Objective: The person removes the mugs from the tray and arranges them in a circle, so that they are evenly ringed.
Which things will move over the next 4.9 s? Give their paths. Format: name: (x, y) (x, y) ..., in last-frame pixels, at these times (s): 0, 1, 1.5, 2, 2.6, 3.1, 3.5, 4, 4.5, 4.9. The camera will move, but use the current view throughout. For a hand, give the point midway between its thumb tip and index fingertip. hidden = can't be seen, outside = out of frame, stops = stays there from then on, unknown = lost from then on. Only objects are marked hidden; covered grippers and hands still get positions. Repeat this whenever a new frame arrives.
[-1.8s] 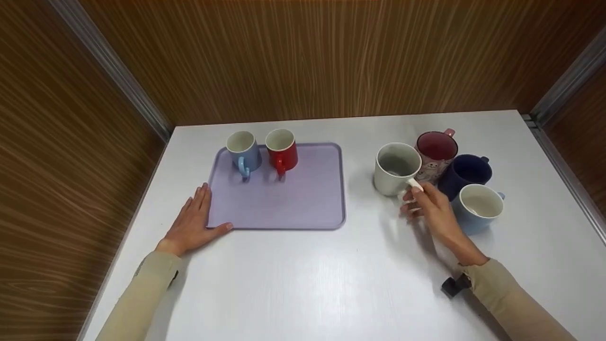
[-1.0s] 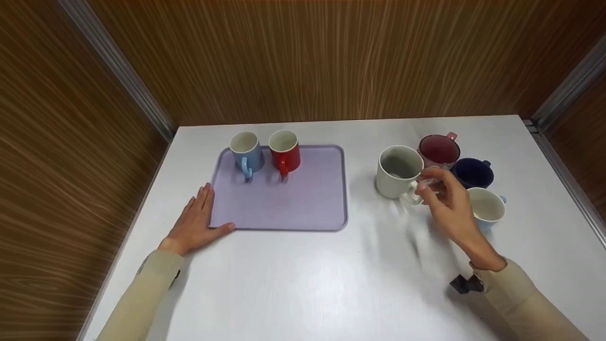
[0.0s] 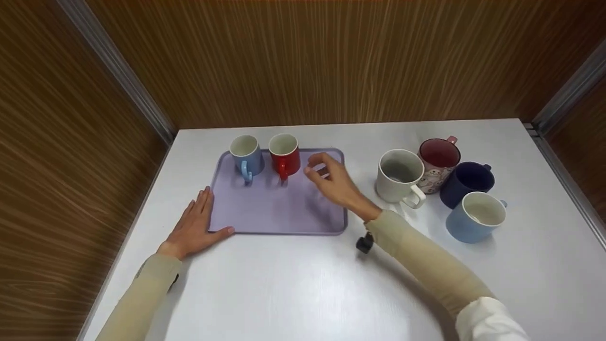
red mug with white inside: (285, 156) (285, 156) (284, 152) (284, 152) (286, 153) (294, 157) (313, 173) (331, 182) (350, 193) (364, 206)
right hand: (312, 165) (282, 173) (283, 168) (285, 170) (292, 170) (305, 176) (331, 192) (353, 201) (377, 212) (396, 221)

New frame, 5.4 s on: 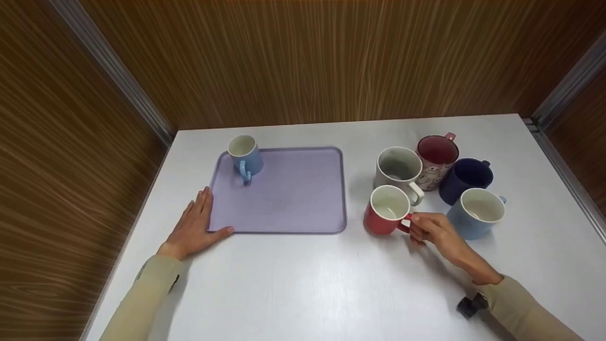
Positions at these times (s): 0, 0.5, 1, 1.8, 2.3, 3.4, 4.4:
red mug with white inside: (387, 210) (395, 211) (398, 211) (401, 208) stops
right hand: (420, 224) (428, 224) (430, 223) (428, 212) (426, 206) (333, 186) (247, 168)

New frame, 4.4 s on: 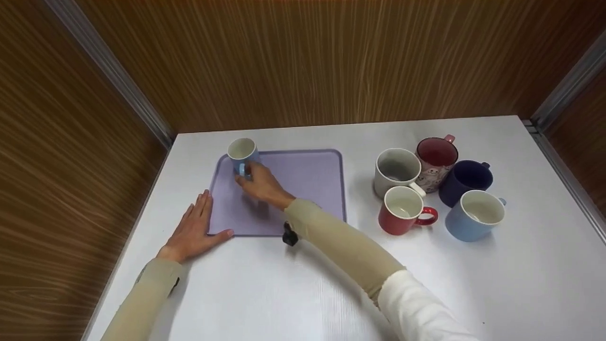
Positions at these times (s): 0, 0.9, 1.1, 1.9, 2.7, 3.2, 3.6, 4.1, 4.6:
light blue mug: (244, 156) (243, 158) (244, 159) (248, 164) (263, 169) (299, 191) (359, 231) (423, 247) (439, 238)
right hand: (246, 170) (246, 176) (246, 177) (256, 178) (280, 188) (327, 211) (396, 244) (467, 258) (481, 253)

